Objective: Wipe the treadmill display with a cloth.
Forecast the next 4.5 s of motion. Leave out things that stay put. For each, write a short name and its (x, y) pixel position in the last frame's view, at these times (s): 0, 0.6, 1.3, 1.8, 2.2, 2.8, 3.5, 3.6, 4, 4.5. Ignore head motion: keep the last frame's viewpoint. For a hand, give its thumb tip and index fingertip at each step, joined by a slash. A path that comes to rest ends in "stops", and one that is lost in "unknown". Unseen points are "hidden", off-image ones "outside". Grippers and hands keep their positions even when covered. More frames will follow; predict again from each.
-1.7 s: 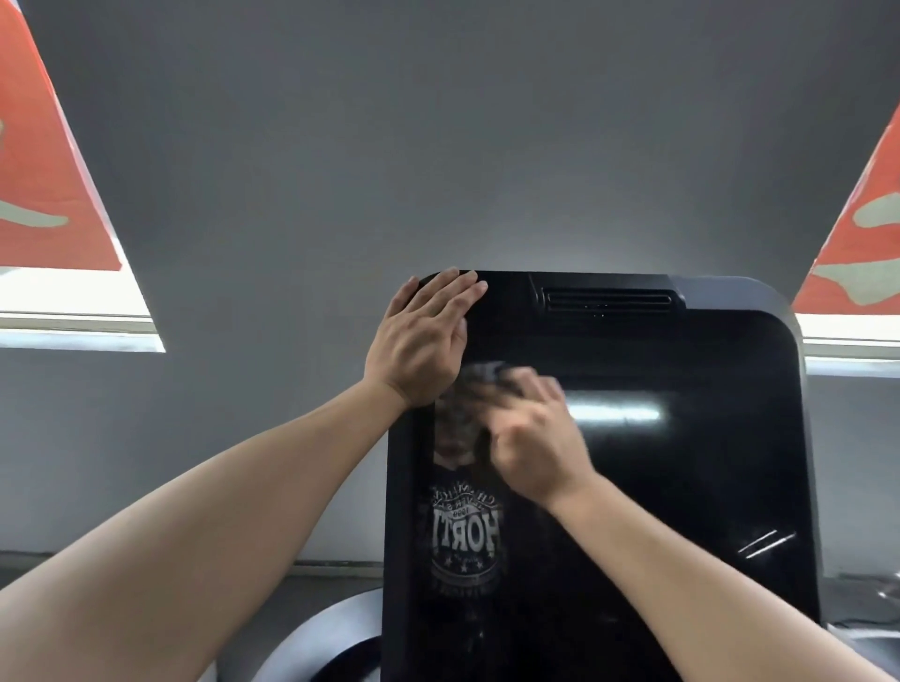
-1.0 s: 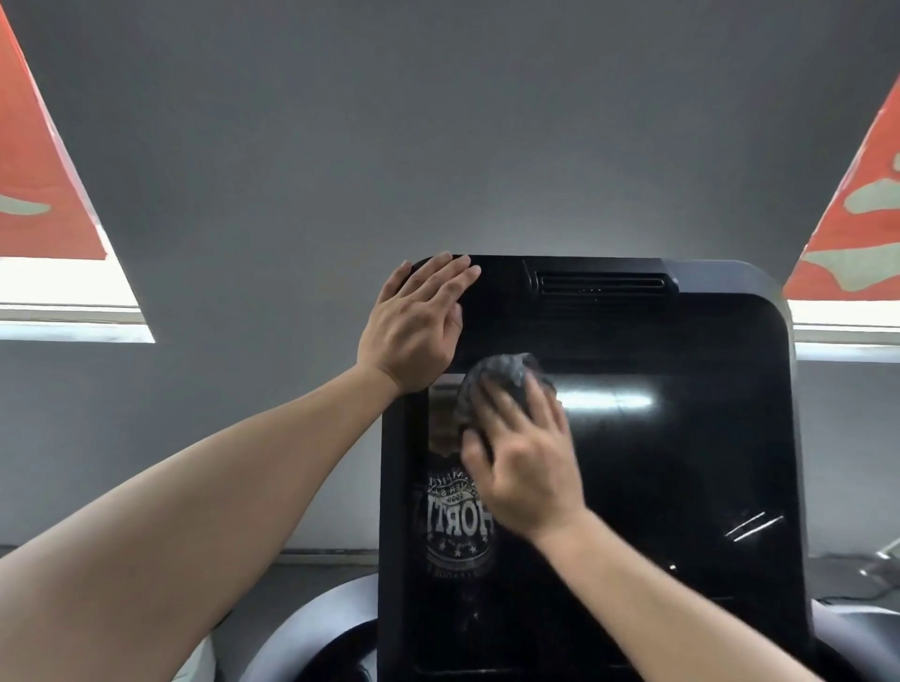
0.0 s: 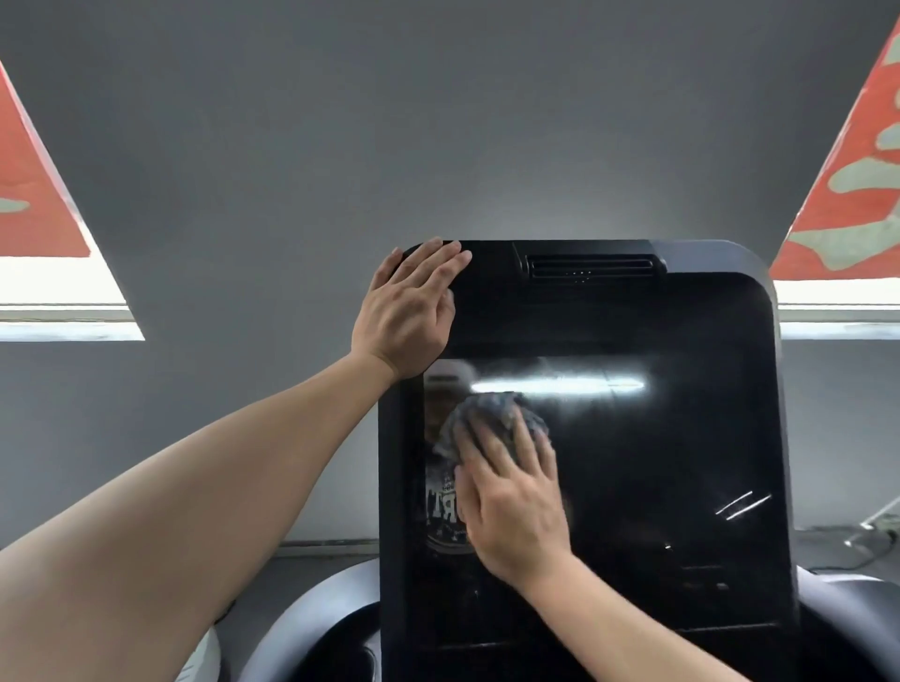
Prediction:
blue patterned cleaning cloth: (489, 422) (487, 443) (546, 464) (519, 546) (509, 573) (456, 628) (413, 662) (429, 644) (459, 650) (530, 587)
left hand: (442, 290)/(460, 248) (442, 288)/(461, 247) (448, 292)/(460, 247) (450, 293)/(458, 247) (448, 335)/(442, 273) (438, 430)/(439, 375) (436, 442)/(441, 378) (435, 439)/(440, 378) (438, 440)/(443, 378) (412, 388)/(412, 379)
right hand: (462, 467)/(461, 423) (482, 492)/(465, 444) (542, 513)/(525, 465) (527, 608)/(494, 554) (533, 632)/(492, 582) outside/(433, 659) outside outside/(425, 656) outside/(451, 679) (569, 580)/(539, 547)

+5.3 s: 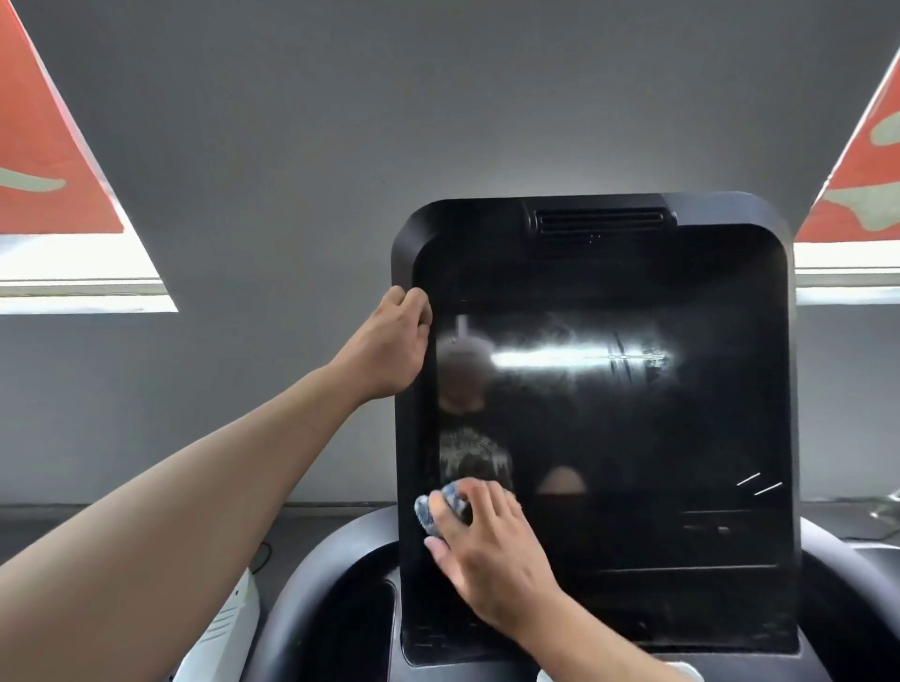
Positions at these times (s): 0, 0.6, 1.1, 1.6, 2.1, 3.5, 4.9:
blue patterned cleaning cloth: (440, 508) (443, 477) (475, 270) (474, 544) (741, 309) (507, 538) (576, 348)
left hand: (425, 323)/(425, 325) (421, 327)/(415, 262) (422, 326)/(415, 261) (424, 326)/(415, 261) (426, 325)/(417, 261) (421, 327)/(415, 260) (443, 324)/(434, 271)
right hand: (437, 539)/(437, 501) (455, 515)/(434, 477) (476, 303)/(463, 275) (479, 567)/(459, 541) (748, 320)/(763, 302) (507, 641)/(504, 576) (587, 345)/(570, 334)

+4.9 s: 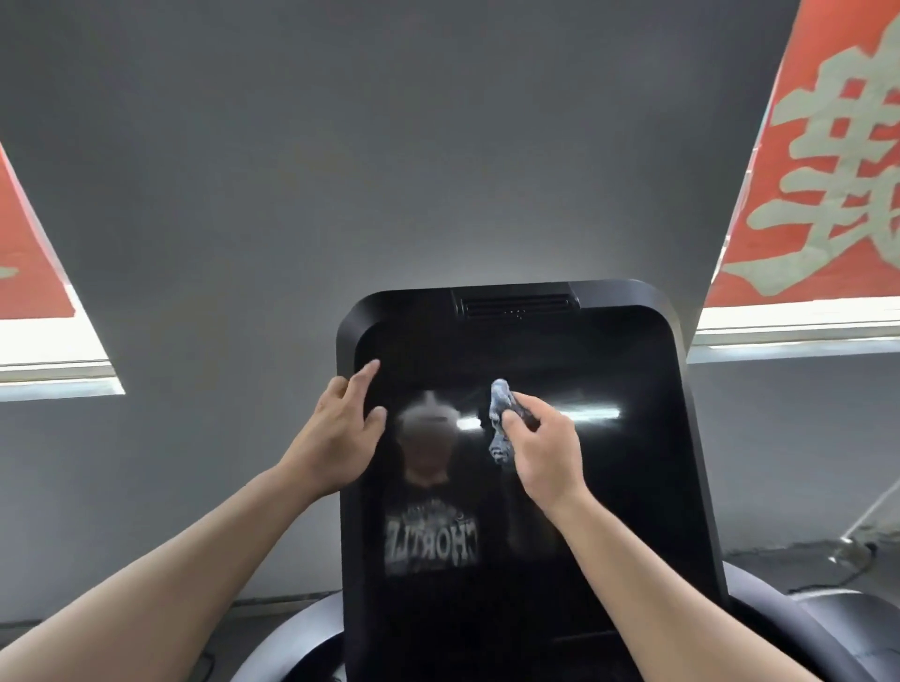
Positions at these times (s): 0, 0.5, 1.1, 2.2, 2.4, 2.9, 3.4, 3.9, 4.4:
blue patterned cleaning cloth: (502, 419) (420, 393) (378, 390) (367, 364) (368, 393) hidden hidden hidden (369, 349)
left hand: (381, 404)/(373, 355) (404, 386)/(424, 376) (340, 375)/(345, 334) (364, 370)/(322, 345) (368, 402)/(325, 375) (372, 529)/(353, 483) (387, 648)/(392, 597) (370, 451)/(348, 420) (355, 321)/(356, 306)
right hand: (512, 416)/(496, 406) (451, 365)/(461, 379) (409, 360)/(403, 328) (368, 331)/(358, 293) (372, 348)/(355, 304) (351, 519)/(331, 501) (362, 654)/(337, 625) (330, 453)/(310, 445) (341, 308)/(331, 284)

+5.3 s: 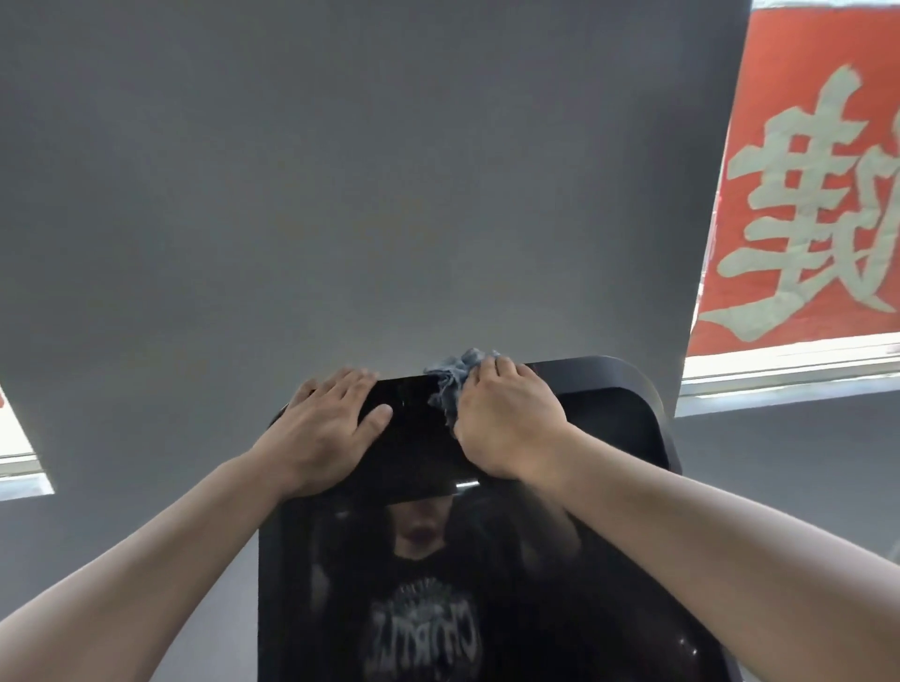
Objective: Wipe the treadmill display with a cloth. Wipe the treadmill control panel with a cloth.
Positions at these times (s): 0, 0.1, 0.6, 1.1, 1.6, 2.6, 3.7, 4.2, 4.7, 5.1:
blue patterned cleaning cloth: (456, 380) (480, 367) (552, 363) (631, 368) (703, 493) (729, 646) outside outside outside outside
left hand: (382, 403)/(370, 367) (386, 403)/(376, 366) (386, 402)/(375, 365) (504, 413)/(495, 367) (509, 401)/(520, 363) (495, 416)/(519, 365) (519, 440)/(515, 381) outside/(629, 629) outside outside
right hand: (475, 407)/(481, 369) (423, 414)/(441, 376) (489, 397)/(509, 348) (570, 371)/(583, 338) (648, 538)/(697, 486) outside/(717, 637) outside outside outside outside

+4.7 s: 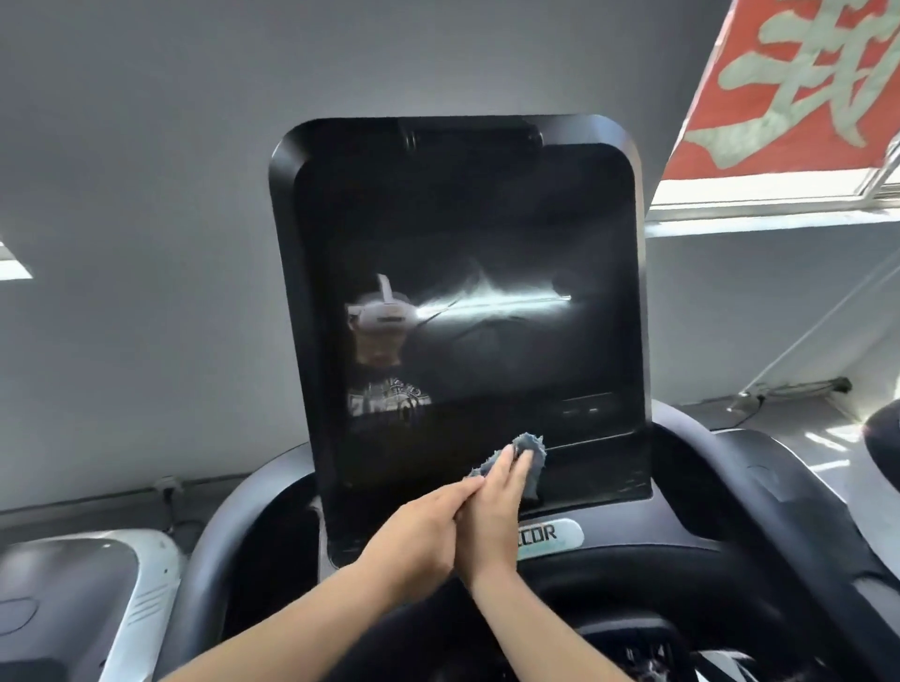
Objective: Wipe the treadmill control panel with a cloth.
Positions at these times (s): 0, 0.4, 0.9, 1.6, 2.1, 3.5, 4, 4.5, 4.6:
blue patterned cleaning cloth: (517, 461) (429, 502) (392, 528) (627, 487) (565, 495) (458, 520) (491, 548) (568, 615) (596, 642)
left hand: (457, 516)/(485, 473) (410, 531)/(423, 514) (361, 585)/(375, 541) (477, 547)/(484, 510) (479, 560)/(478, 516) (434, 570)/(441, 534) (472, 540)/(465, 534) (545, 611)/(540, 577) (576, 640)/(565, 611)
right hand: (472, 489)/(518, 437) (415, 534)/(438, 479) (392, 585)/(391, 553) (607, 535)/(614, 486) (541, 540)/(541, 497) (482, 504)/(478, 525) (504, 513)/(494, 519) (582, 577)/(574, 553) (608, 591)/(593, 565)

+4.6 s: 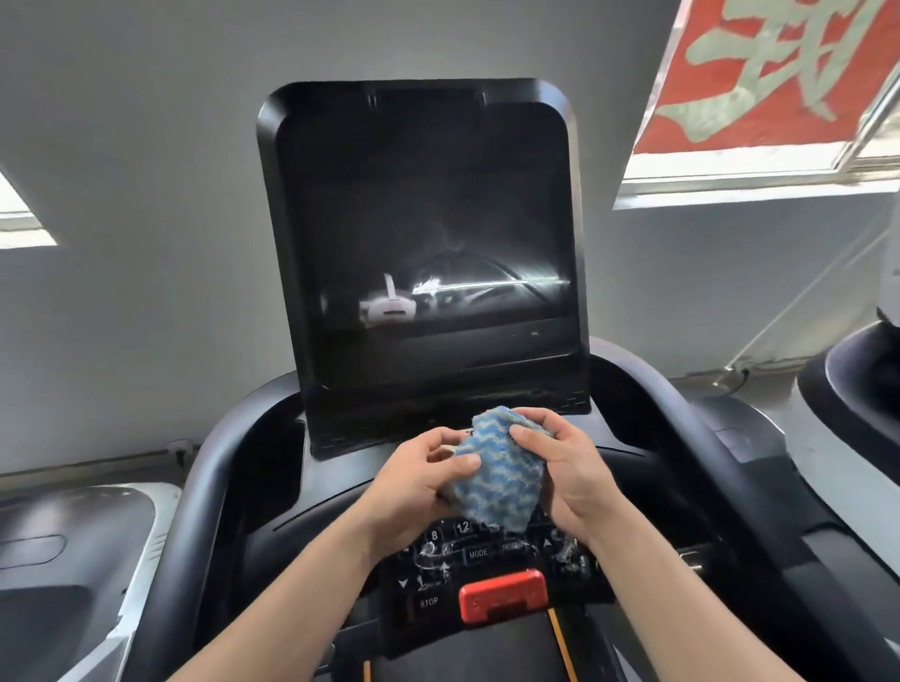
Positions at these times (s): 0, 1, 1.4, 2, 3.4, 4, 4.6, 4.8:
blue patterned cleaning cloth: (499, 468) (686, 626) (677, 621) (601, 653) (610, 670) (646, 626) (633, 536) (582, 513)
left hand: (481, 461)/(479, 449) (637, 607)/(609, 617) (643, 621)/(624, 548) (599, 650)/(597, 594) (565, 619)/(554, 624) (612, 660)/(646, 599) (500, 541)/(515, 491) (479, 549)/(504, 498)
right hand: (511, 433)/(505, 421) (700, 557)/(650, 575) (669, 519)/(616, 555) (653, 595)/(609, 564) (627, 615)/(639, 619) (648, 624)/(650, 601) (648, 564)/(639, 527) (614, 545)/(591, 507)

